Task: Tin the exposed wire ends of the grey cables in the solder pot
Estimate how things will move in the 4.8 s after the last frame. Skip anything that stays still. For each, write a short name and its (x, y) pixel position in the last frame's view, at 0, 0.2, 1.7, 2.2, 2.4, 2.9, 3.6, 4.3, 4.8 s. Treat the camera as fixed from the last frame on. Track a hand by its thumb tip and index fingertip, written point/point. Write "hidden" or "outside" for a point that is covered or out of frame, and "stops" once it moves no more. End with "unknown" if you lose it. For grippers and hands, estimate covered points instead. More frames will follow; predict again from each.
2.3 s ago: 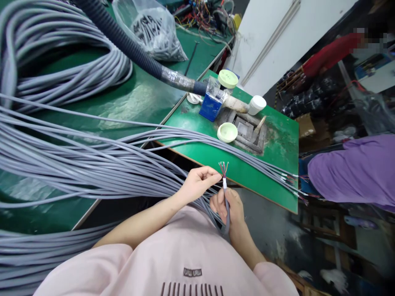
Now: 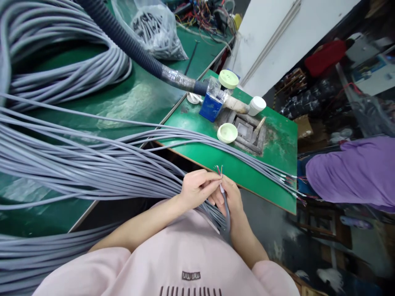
grey cable with exposed wire ends: (226, 206) (224, 199) (242, 156) (252, 153) (258, 151) (256, 151) (258, 148) (247, 174) (225, 192)
left hand: (220, 181)/(221, 180) (218, 174)/(217, 175) (213, 156)/(213, 157) (213, 156)/(213, 157) (213, 156)/(213, 157) (213, 156)/(213, 158) (213, 156)/(213, 158) (213, 156)/(212, 157) (216, 177)/(214, 178)
right hand: (221, 178)/(215, 185) (221, 173)/(217, 176) (231, 132)/(233, 137) (242, 128)/(245, 133) (252, 127)/(255, 133) (250, 128)/(250, 132) (252, 127)/(254, 133) (242, 151)/(245, 163) (218, 171)/(222, 170)

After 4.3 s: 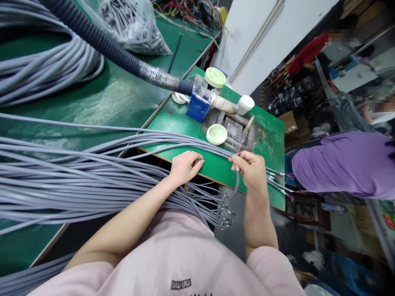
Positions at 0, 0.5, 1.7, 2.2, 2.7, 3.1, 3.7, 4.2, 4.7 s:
grey cable with exposed wire ends: (238, 179) (216, 200) (207, 205) (209, 204) (207, 202) (208, 198) (206, 200) (202, 199) (200, 200)
left hand: (202, 160)/(202, 161) (205, 184)/(204, 184) (204, 181)/(197, 187) (206, 180)/(200, 186) (205, 178)/(200, 181) (201, 177)/(198, 171) (201, 173)/(201, 169) (199, 168)/(197, 170) (195, 169)/(192, 172)
right hand: (231, 155)/(235, 168) (207, 178)/(212, 176) (196, 190)/(202, 177) (200, 186)/(204, 176) (208, 194)/(202, 201) (208, 191)/(203, 197) (204, 188)/(200, 193) (199, 189)/(196, 193) (198, 189)/(193, 192)

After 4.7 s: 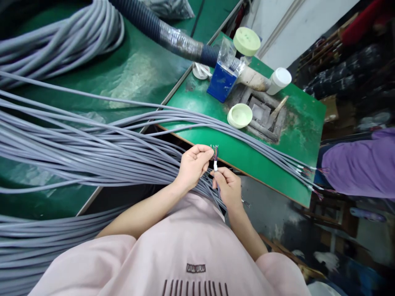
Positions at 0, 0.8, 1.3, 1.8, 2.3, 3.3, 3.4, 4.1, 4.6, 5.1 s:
left hand: (215, 149)/(211, 153) (214, 151)/(209, 153) (217, 153)/(211, 153) (217, 151)/(209, 154) (217, 149)/(208, 156) (216, 162)/(212, 161) (216, 166)/(214, 166) (220, 170)/(219, 172) (223, 163)/(218, 162) (224, 161)/(221, 163)
right hand: (215, 172)/(210, 174) (213, 172)/(210, 177) (213, 172)/(210, 178) (212, 172)/(210, 178) (213, 172)/(210, 178) (220, 167)/(212, 175) (221, 166)/(213, 174) (227, 160)/(223, 168) (222, 166)/(221, 167) (222, 165)/(222, 164)

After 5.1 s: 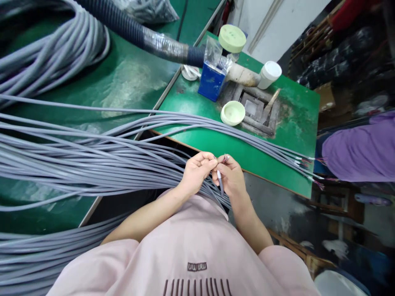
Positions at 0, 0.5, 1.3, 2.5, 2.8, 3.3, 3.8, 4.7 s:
grey cable with exposed wire ends: (221, 184) (224, 183) (222, 185) (224, 181) (245, 167) (270, 142) (268, 133) (285, 126)
left hand: (218, 161)/(216, 162) (219, 160)/(216, 160) (217, 159)/(216, 161) (219, 160)/(217, 162) (222, 159)/(219, 155) (215, 141)/(215, 139) stops
right hand: (217, 165)/(218, 164) (220, 162)/(221, 163) (216, 164)/(219, 164) (219, 161)/(221, 163) (233, 147)/(236, 149) (238, 113)/(245, 112) (236, 114)/(239, 115) (254, 106)/(266, 101)

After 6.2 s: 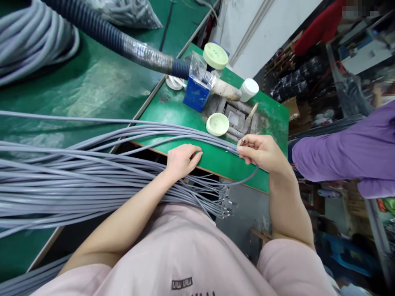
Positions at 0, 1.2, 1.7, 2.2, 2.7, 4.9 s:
grey cable with exposed wire ends: (254, 172) (246, 184) (239, 181) (230, 196) (261, 223) hidden
bundle of grey cables: (80, 189) (80, 189) (80, 189) (80, 189) (80, 189) (42, 201)
left hand: (201, 152)/(201, 152) (202, 153)/(200, 152) (219, 175)/(220, 167) (234, 188)/(227, 193) (230, 223)/(231, 215) unknown
right hand: (235, 149)/(240, 152) (235, 166)/(231, 136) (232, 159)/(231, 135) (230, 171)/(228, 168) (276, 211)/(269, 214) (186, 193)/(184, 200)

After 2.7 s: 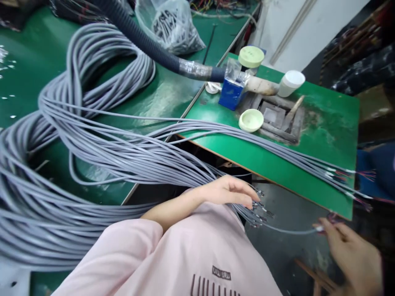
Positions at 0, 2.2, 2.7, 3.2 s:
bundle of grey cables: (133, 160) (129, 165) (135, 165) (148, 180)
right hand: (327, 223)/(317, 225) (216, 185)/(214, 192) (215, 183)/(210, 189) (232, 177)/(219, 196)

